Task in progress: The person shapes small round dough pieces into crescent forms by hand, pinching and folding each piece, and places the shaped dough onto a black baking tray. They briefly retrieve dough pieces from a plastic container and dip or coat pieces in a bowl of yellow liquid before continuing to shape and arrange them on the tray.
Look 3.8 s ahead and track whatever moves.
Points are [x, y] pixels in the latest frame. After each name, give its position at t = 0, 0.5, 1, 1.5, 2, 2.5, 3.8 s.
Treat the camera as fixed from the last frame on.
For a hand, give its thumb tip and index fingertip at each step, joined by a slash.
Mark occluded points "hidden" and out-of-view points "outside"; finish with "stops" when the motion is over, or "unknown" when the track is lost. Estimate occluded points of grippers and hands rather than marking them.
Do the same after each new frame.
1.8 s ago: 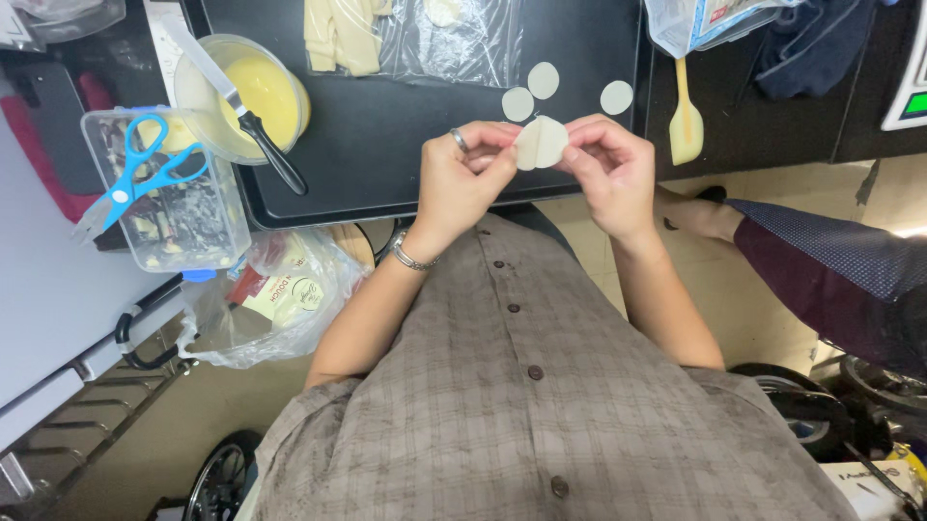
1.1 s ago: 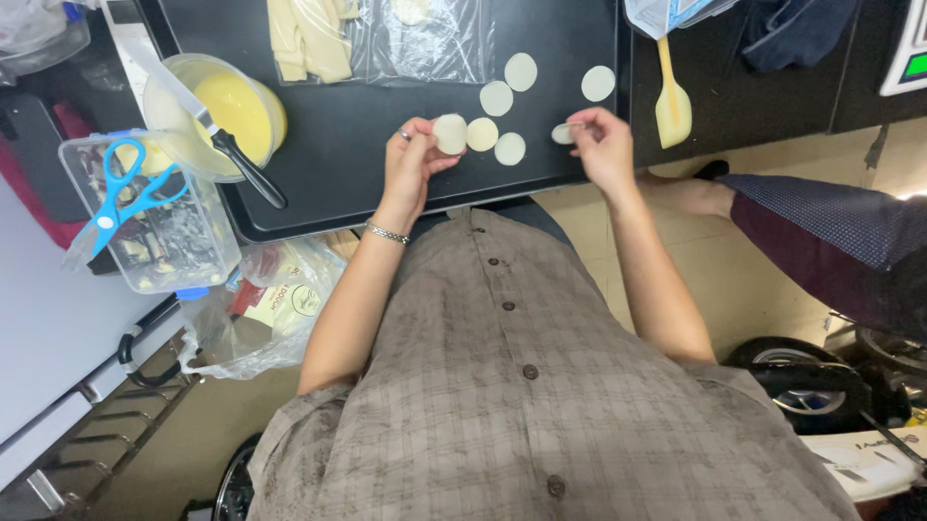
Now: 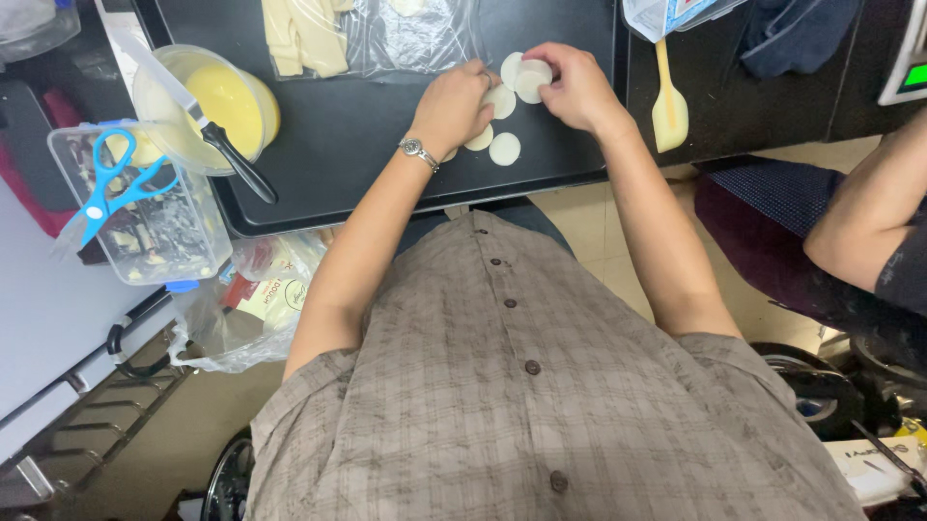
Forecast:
thin white round disc: [532, 82] [519, 81] [504, 154] [489, 156] [493, 141] [540, 114] [543, 138]
thin white round disc: [501, 101] [504, 107] [464, 90] [438, 108] [433, 115] hidden hidden
left hand: [488, 109]/[496, 86] [500, 116]/[500, 92] [470, 78]/[467, 87] [441, 113]/[441, 103] [436, 119]/[435, 109] [447, 173]/[454, 129] [489, 145]/[494, 137]
right hand: [541, 90]/[528, 63] [518, 98]/[516, 62] [505, 170]/[504, 135] [491, 168]/[484, 130] [491, 147]/[495, 130] [532, 114]/[544, 100] [506, 148]/[511, 140]

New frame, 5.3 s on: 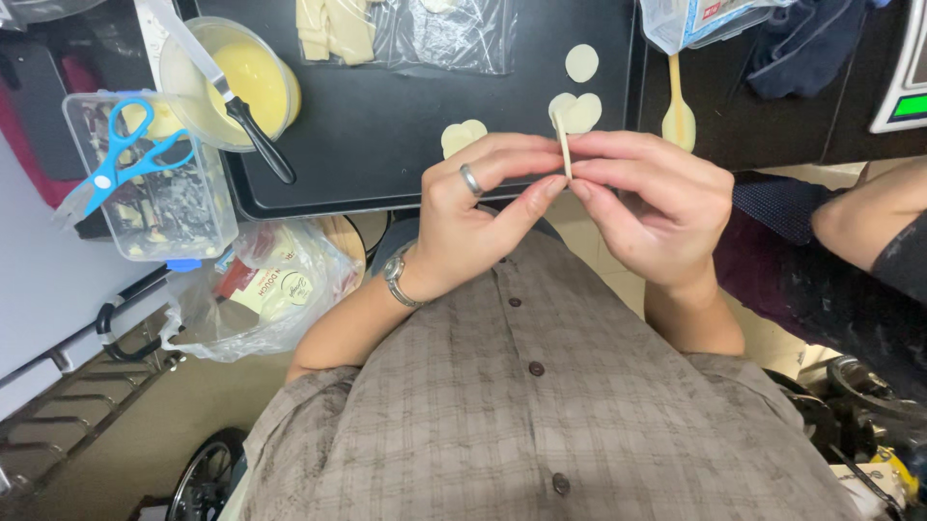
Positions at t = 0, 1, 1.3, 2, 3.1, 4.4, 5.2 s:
left hand: [556, 181]/[556, 159] [550, 199]/[551, 178] [547, 201]/[550, 180] [548, 199]/[549, 181] [547, 189]/[545, 178] [544, 188]/[541, 170] [541, 178]/[544, 159]
right hand: [575, 173]/[580, 160] [576, 189]/[576, 172] [579, 192]/[576, 175] [576, 189]/[572, 170] [577, 181]/[573, 161] [562, 181]/[561, 157] [560, 161]/[559, 149]

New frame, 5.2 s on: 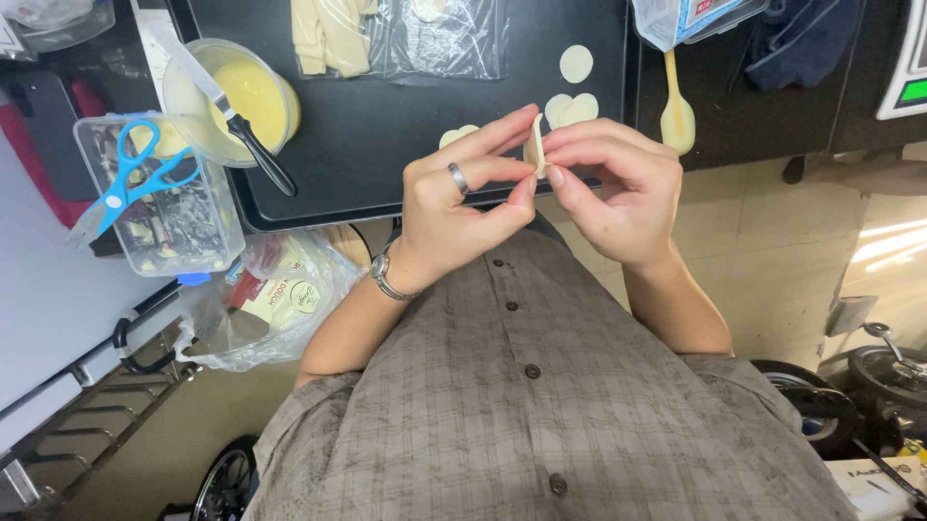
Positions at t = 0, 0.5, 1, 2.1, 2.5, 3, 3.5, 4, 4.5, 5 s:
pale yellow dough disc: [536, 146] [531, 135] [519, 148] [526, 176] [524, 185] [532, 197] [533, 175] [597, 128] [593, 125] [511, 152]
thin white round disc: hidden hidden hidden hidden hidden hidden hidden [544, 143] [524, 139] [505, 137]
left hand: [531, 184]/[532, 165] [537, 168]/[535, 152] [506, 158]/[498, 169] [532, 201]/[525, 197] [528, 211]/[522, 209] [526, 224]/[525, 217] [537, 205]/[533, 202] [522, 158]/[514, 163] [578, 156]/[583, 137] [498, 185]/[504, 169]
right hand: [549, 167]/[547, 155] [543, 159]/[550, 151] [585, 112]/[580, 113] [554, 196]/[550, 184] [556, 199]/[551, 189] [559, 208]/[558, 201] [554, 201]/[559, 185] [635, 122]/[618, 120] [629, 118]/[617, 113] [516, 184]/[528, 162]

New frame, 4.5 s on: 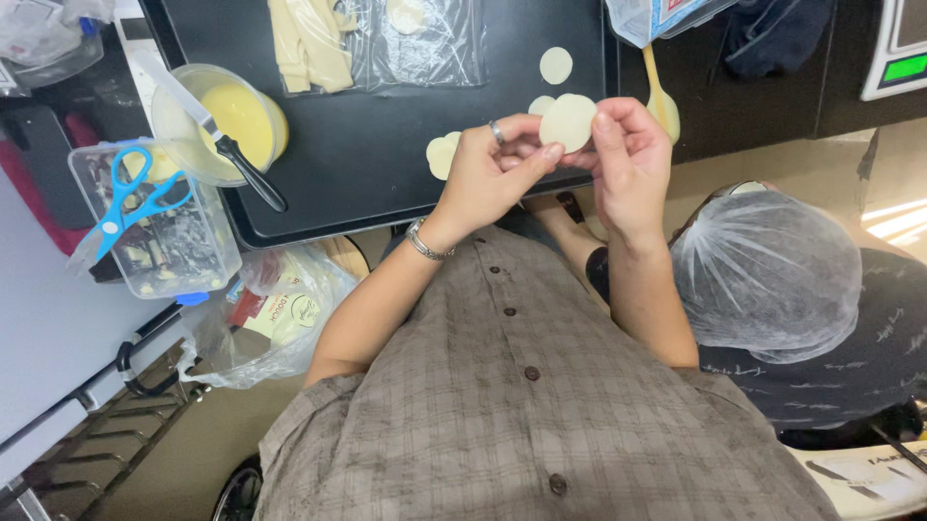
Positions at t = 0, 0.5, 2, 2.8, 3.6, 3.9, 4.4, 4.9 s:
pale yellow dough disc: [568, 123] [483, 153] [377, 201] [417, 204] [409, 170] [407, 159] [369, 177] [352, 226]
thin white round disc: [507, 142] [489, 140] [489, 140] [489, 140] [488, 145] [508, 136] [421, 154] [421, 154]
left hand: [554, 154]/[559, 136] [474, 187]/[478, 170] [373, 220]/[365, 213] [415, 205]/[415, 206] [441, 178]/[443, 150] [419, 165]/[408, 138] [382, 203]/[374, 192] [349, 268]/[346, 245]
right hand: [602, 114]/[590, 110] [491, 184]/[499, 161] [397, 218]/[401, 203] [424, 213]/[426, 198] [485, 152]/[500, 131] [519, 133]/[541, 103] [383, 205]/[379, 193] [373, 257]/[369, 244]

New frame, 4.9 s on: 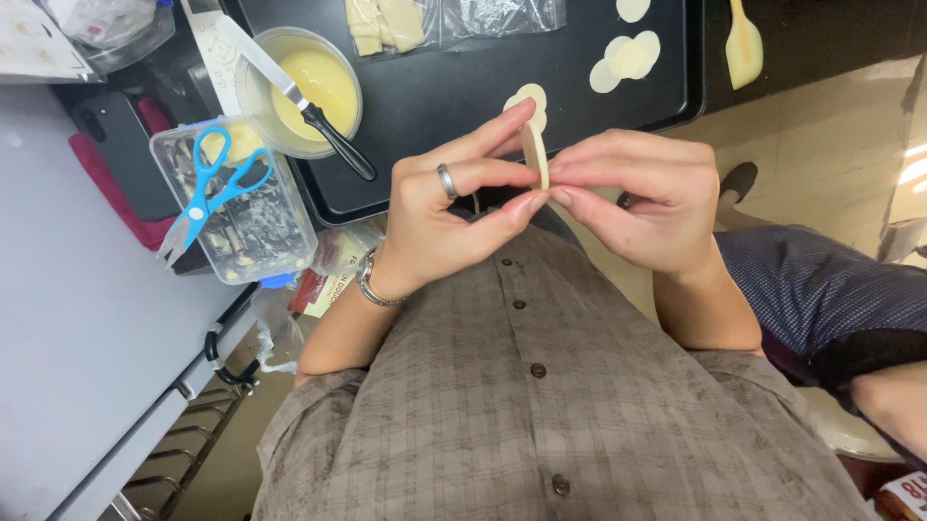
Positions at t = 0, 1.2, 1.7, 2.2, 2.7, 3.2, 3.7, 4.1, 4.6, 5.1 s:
pale yellow dough disc: [536, 153] [540, 142] [539, 140] [542, 142] [549, 147] [538, 136] [530, 150] [531, 122] [539, 159] [531, 174]
left hand: [532, 200]/[531, 174] [536, 189]/[534, 169] [531, 185]/[537, 165] [534, 188]/[541, 163] [539, 187]/[544, 167] [534, 184]/[535, 164] [526, 184]/[516, 177] [535, 166]/[536, 151] [543, 181]/[523, 181] [521, 189]/[510, 197]
right hand: [554, 187]/[559, 170] [557, 171]/[557, 157] [557, 173]/[557, 152] [562, 169]/[562, 153] [566, 173]/[563, 158] [557, 174]/[558, 153] [549, 167]/[552, 155] [540, 155]/[544, 126] [555, 138]/[557, 135] [556, 133]/[563, 131]

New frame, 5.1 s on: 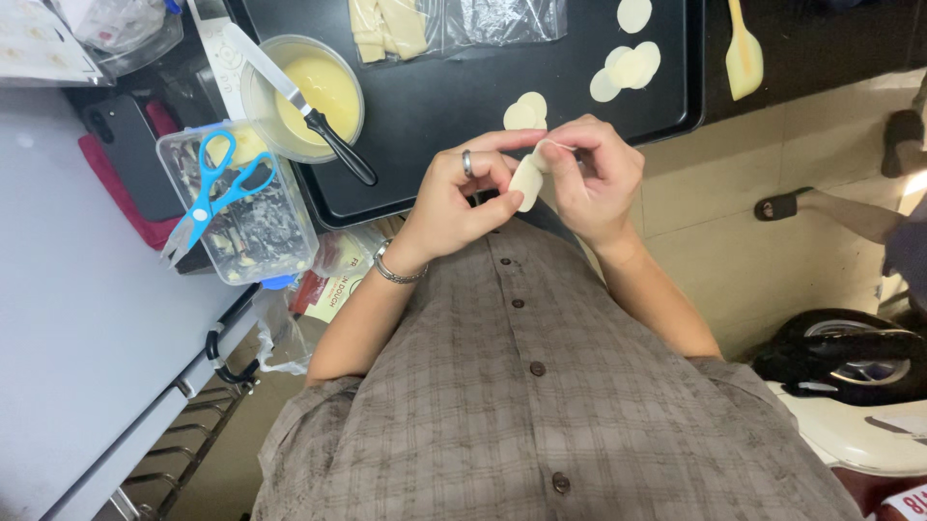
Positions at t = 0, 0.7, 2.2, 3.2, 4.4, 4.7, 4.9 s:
pale yellow dough disc: [526, 182] [525, 129] [523, 161] [521, 163] [514, 163] [518, 171] [520, 174]
left hand: [515, 197]/[504, 204] [529, 155]/[527, 148] [526, 197]/[520, 184] [525, 195]/[520, 186] [524, 197]/[508, 191] [522, 205]/[511, 197] [519, 209]/[512, 198]
right hand: [551, 142]/[558, 141] [553, 170]/[555, 156] [557, 183]/[552, 173] [555, 181]/[552, 170] [550, 189]/[542, 177] [551, 188]/[545, 181] [559, 187]/[550, 181]

